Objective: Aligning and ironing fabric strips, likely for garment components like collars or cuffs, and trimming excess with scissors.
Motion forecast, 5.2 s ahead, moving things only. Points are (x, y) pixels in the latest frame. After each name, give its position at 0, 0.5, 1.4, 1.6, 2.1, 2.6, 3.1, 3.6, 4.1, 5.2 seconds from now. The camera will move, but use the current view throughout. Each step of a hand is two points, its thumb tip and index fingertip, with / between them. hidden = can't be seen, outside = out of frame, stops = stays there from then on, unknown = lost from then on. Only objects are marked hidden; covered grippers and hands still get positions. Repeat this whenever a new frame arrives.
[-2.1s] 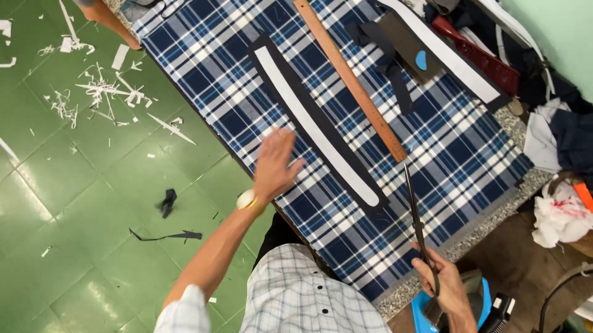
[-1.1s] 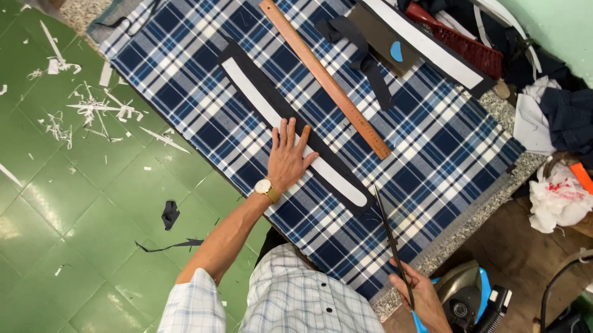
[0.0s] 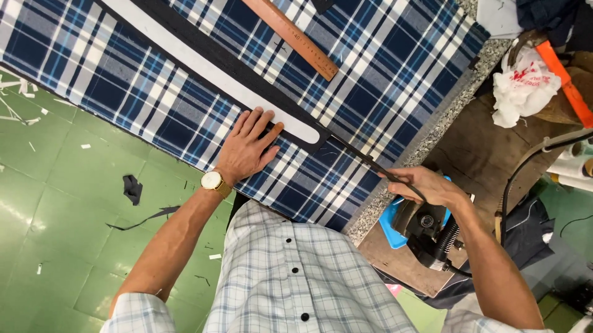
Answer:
large metal tailor scissors: (369, 162) (361, 155) (352, 151) (346, 147) (344, 147) (331, 136) (322, 133) (316, 130) (303, 120) (274, 100)
left hand: (282, 147)/(286, 124) (281, 147)/(284, 124) (279, 146)/(281, 125) (278, 147)/(281, 126) (278, 147)/(281, 125) (275, 146)/(281, 125) (274, 147)/(281, 124) (272, 145)/(277, 122) (270, 145)/(276, 121) (180, 84)/(179, 60)
right hand: (391, 188)/(384, 172) (372, 185)/(375, 166) (362, 179)/(369, 169) (354, 174)/(360, 162) (352, 169)/(356, 161) (344, 164)/(347, 157) (330, 161)/(336, 152) (322, 154)/(331, 151) (312, 150)/(319, 145) (272, 127)/(291, 120)

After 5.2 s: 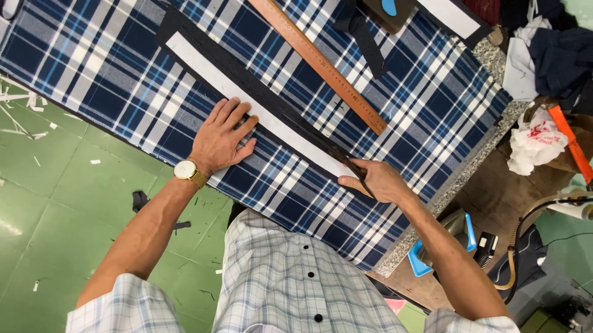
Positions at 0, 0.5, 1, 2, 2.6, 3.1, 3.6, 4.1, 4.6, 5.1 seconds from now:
large metal tailor scissors: (336, 153) (326, 148) (321, 144) (295, 127) (274, 112) (261, 100) (255, 96) (235, 83) (214, 61) (233, 54)
left hand: (258, 139)/(258, 117) (256, 141)/(257, 118) (221, 115)/(219, 89) (216, 110)/(218, 87) (214, 110)/(216, 87) stops
right hand: (339, 180)/(348, 169) (328, 176)/(338, 165) (322, 170)/(332, 166) (297, 152)/(305, 150) (277, 137)/(290, 137) (259, 124)/(277, 121) (252, 117)/(269, 120) (230, 104)/(245, 116) (211, 84)/(236, 96) (235, 99)/(248, 93)

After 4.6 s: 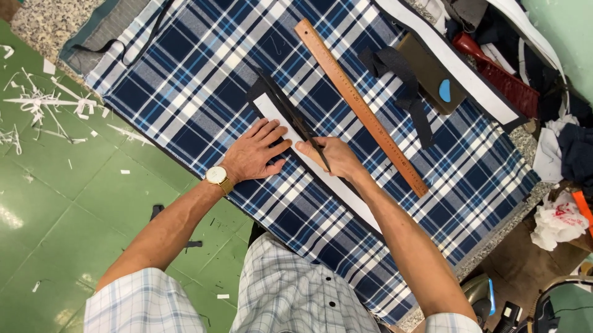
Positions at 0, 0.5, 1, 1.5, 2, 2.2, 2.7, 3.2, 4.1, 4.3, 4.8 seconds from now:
large metal tailor scissors: (298, 123) (317, 120) (393, 233) (406, 273) (399, 265) (387, 258) (288, 219) (202, 152) (208, 122) (208, 123) (220, 119)
long thin black fabric offcut: hidden (317, 148) (338, 165) (341, 169) (251, 172) (157, 195) (185, 212) stops
left hand: (287, 162)/(290, 143) (288, 160)/(289, 143) (296, 107)/(295, 100) (300, 106)/(294, 105) (161, 185)/(164, 175) (58, 256)/(57, 248) (106, 148)/(104, 142) (213, 95)/(212, 101) (243, 87)/(241, 94) stops
right hand: (296, 144)/(307, 151) (314, 159)/(321, 152) (389, 265)/(375, 252) (402, 292)/(386, 278) (386, 289)/(380, 272) (374, 283)/(370, 265) (280, 244)/(276, 230) (188, 173)/(180, 169) (182, 128)/(184, 129) (185, 130)/(185, 132) (203, 121)/(192, 129)

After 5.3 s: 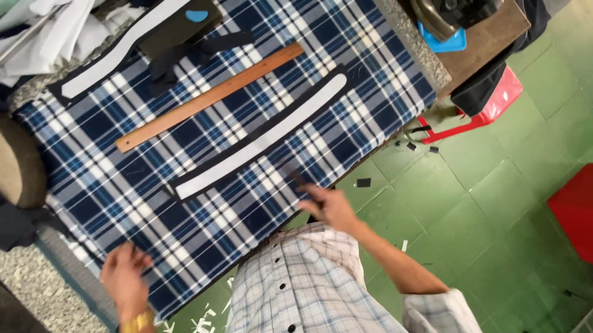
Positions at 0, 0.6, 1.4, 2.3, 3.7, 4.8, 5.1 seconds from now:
large metal tailor scissors: (301, 183) (369, 21) outside stops
black and white collar strip with rounded end: (267, 141) (267, 141) (267, 141) (267, 140) (234, 72) stops
black and white collar strip with pointed end: (132, 37) (132, 37) (132, 37) (132, 37) (132, 37) (216, 61) (248, 73)
wooden ruler: (210, 97) (210, 97) (216, 105) (109, 204) stops
left hand: (129, 244)/(129, 250) (236, 294)/(229, 305) (177, 140)/(162, 116) (165, 206)/(140, 203) (104, 52)/(114, 60) (134, 110)/(122, 104) (186, 137)/(178, 134)
right hand: (302, 205)/(297, 192) (375, 55)/(377, 44) (290, 64)/(285, 46) (334, 91)/(327, 71) outside (298, 19)/(292, 4) (347, 29)/(355, 9)

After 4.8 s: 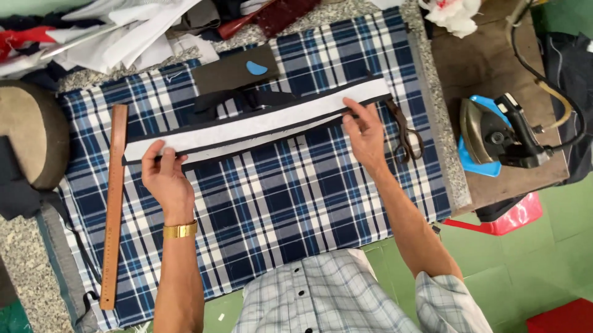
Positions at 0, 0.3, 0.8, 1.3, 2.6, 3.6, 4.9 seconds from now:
black and white collar strip with pointed end: (259, 124) (285, 139) (285, 139) (285, 139) (273, 131) stops
twisted dark fabric strip: (243, 98) (243, 98) (243, 98) (243, 98) (243, 98) (243, 98) (258, 104)
left hand: (169, 149)/(159, 141) (205, 181)/(200, 174) (232, 197)/(223, 186) (169, 162)/(158, 156) (145, 159)/(145, 154) (205, 152)/(193, 135) (260, 146)/(255, 123)
right hand: (348, 118)/(348, 102) (391, 133)/(405, 121) (400, 117)/(411, 103) (373, 134)/(377, 120) (381, 90)/(382, 82) (314, 155)/(310, 151) (298, 152)/(293, 143)

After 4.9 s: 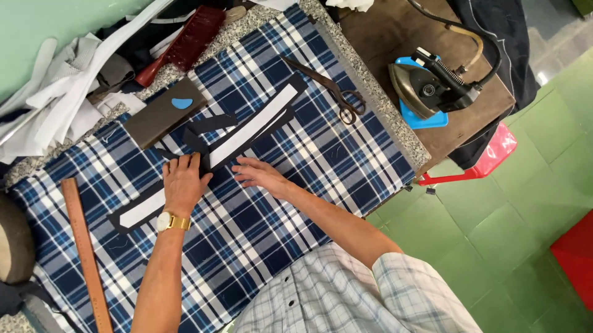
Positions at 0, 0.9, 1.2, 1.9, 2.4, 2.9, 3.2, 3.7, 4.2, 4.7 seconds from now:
black and white collar strip with rounded end: (221, 166) (227, 182) (228, 178) (230, 180) (234, 177) (231, 177) (221, 182) (224, 177) stops
black and white collar strip with pointed end: (213, 158) (227, 177) (228, 172) (228, 172) (233, 171) (230, 171) (219, 173) stops
twisted dark fabric strip: (196, 135) (222, 140) (221, 138) (222, 143) (226, 144) (226, 140) (217, 143) (213, 148) stops
left hand: (210, 174)/(196, 155) (232, 187)/(219, 182) (235, 185)/(217, 179) (231, 186)/(220, 186) (228, 187)/(222, 185) (233, 186)/(219, 177) (209, 177)/(191, 158) (238, 166)/(225, 161) (240, 168)/(225, 161) (234, 165)/(226, 160)
right hand: (238, 168)/(237, 161) (350, 138)/(346, 131) (454, 111)/(470, 89) (352, 116)/(343, 102) (315, 82)/(306, 76) (303, 123)/(296, 118) (260, 143)/(251, 137) (276, 158)/(266, 149) (271, 194)/(264, 191) (272, 192)/(267, 191)

